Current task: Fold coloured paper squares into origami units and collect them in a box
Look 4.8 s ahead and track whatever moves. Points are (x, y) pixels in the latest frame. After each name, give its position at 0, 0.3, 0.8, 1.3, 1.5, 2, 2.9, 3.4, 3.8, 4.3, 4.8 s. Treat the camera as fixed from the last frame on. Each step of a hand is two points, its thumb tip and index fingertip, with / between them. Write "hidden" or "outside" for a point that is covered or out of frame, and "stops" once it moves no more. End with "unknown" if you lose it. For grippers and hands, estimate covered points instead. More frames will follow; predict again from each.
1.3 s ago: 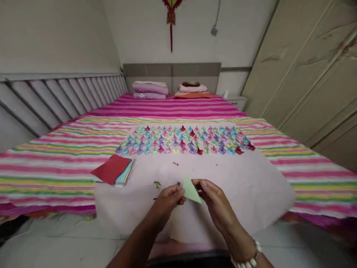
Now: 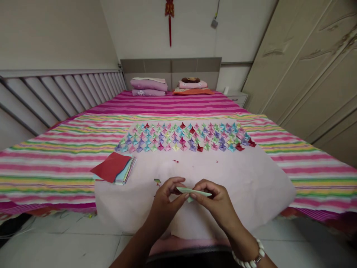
light green origami paper: (192, 193) (195, 193) (195, 193) (193, 193) (193, 193) (193, 192) (187, 198) (189, 191) (190, 191) stops
left hand: (188, 193)/(184, 181) (183, 193)/(185, 192) (183, 194)/(185, 196) (184, 193)/(184, 190) (184, 194)/(182, 195) (183, 193)/(189, 194) (190, 208)/(189, 200) (185, 196)/(187, 197) (188, 192)/(183, 174) (189, 184)/(184, 195) (187, 179)/(189, 194)
right hand: (191, 193)/(195, 194) (192, 193)/(193, 194) (190, 192)/(192, 195) (190, 192)/(191, 196) (190, 193)/(191, 197) (191, 195)/(188, 189) (191, 193)/(187, 186) (193, 187)/(192, 190) (190, 194)/(194, 194) (184, 196)/(189, 204) (185, 198)/(187, 204)

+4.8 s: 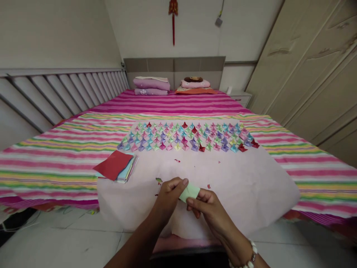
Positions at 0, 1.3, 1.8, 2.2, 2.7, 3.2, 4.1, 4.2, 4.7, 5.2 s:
left hand: (189, 179)/(191, 193) (189, 194)/(191, 188) (189, 195)/(192, 194) (189, 196)/(191, 189) (187, 194)/(190, 186) (190, 194)/(188, 195) (187, 187)/(188, 194) (187, 188)/(188, 197) (188, 191)/(188, 199) (189, 190)/(193, 192)
right hand: (187, 197)/(189, 204) (194, 192)/(194, 188) (198, 195)/(196, 194) (191, 196)/(194, 189) (195, 193)/(189, 187) (193, 193)/(193, 198) (194, 189)/(195, 195) (198, 185)/(193, 193) (196, 188)/(191, 195) (191, 190)/(190, 193)

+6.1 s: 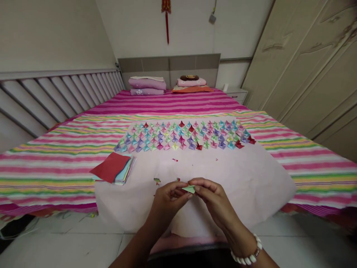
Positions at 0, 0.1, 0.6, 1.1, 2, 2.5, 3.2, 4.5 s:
left hand: (192, 196)/(190, 185) (189, 190)/(189, 187) (188, 185)/(188, 189) (185, 183)/(184, 190) (189, 192)/(183, 190) (186, 192)/(185, 192) (191, 195)/(184, 191) (183, 185)/(185, 197)
right hand: (194, 187)/(191, 183) (193, 190)/(190, 182) (185, 192)/(188, 192) (181, 197)/(184, 203) (188, 194)/(190, 188) (189, 193)/(190, 192) (188, 193)/(189, 188) (190, 188)/(191, 194)

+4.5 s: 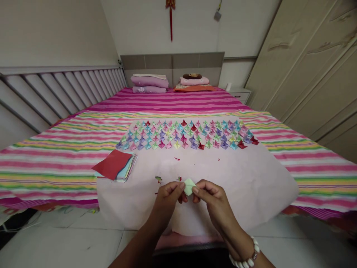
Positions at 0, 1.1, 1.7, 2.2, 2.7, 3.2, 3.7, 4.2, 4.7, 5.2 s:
left hand: (186, 183)/(187, 195) (189, 189)/(189, 188) (188, 190)/(188, 189) (190, 193)/(188, 192) (190, 192)/(187, 184) (187, 190)/(194, 191) (190, 190)/(190, 187) (190, 190)/(190, 191) (191, 190)/(190, 190) (189, 186)/(186, 189)
right hand: (193, 187)/(194, 194) (190, 191)/(193, 191) (191, 192)/(193, 190) (193, 194)/(191, 186) (191, 191)/(193, 189) (191, 191)/(193, 190) (188, 194)/(192, 192) (194, 188)/(192, 189) (193, 189)/(192, 188) (190, 186)/(191, 188)

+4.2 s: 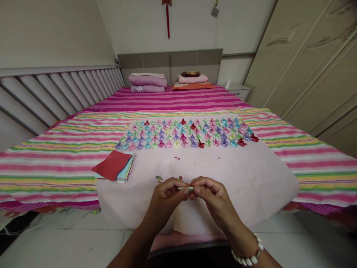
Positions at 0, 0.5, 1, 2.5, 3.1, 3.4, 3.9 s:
light green origami paper: (187, 188) (186, 188) (186, 185) (188, 184) (189, 179) (190, 172) (190, 163)
left hand: (191, 190)/(191, 191) (191, 190)/(190, 190) (189, 186)/(187, 189) (185, 184)/(189, 183) (186, 175)/(190, 176) (188, 170)/(191, 171) (185, 160)/(185, 162)
right hand: (195, 188)/(193, 188) (193, 189)/(193, 188) (191, 185)/(191, 187) (191, 182)/(189, 179) (191, 176)/(189, 178) (193, 170)/(192, 173) (196, 160)/(195, 163)

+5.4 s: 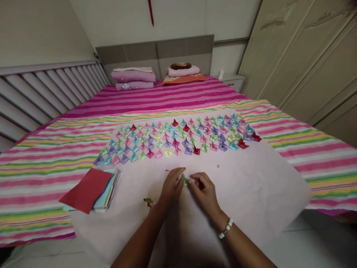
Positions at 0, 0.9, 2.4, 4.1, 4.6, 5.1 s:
light green origami paper: (186, 181) (186, 180) (186, 181) (243, 150) (250, 141) (259, 145)
left hand: (182, 178)/(186, 170) (180, 182)/(186, 179) (182, 181)/(187, 181) (178, 188)/(180, 182) unknown
right hand: (190, 180)/(190, 178) (191, 183)/(191, 187) (190, 184)/(190, 188) (250, 156)/(245, 157) (251, 141)/(253, 137) (255, 141)/(255, 141)

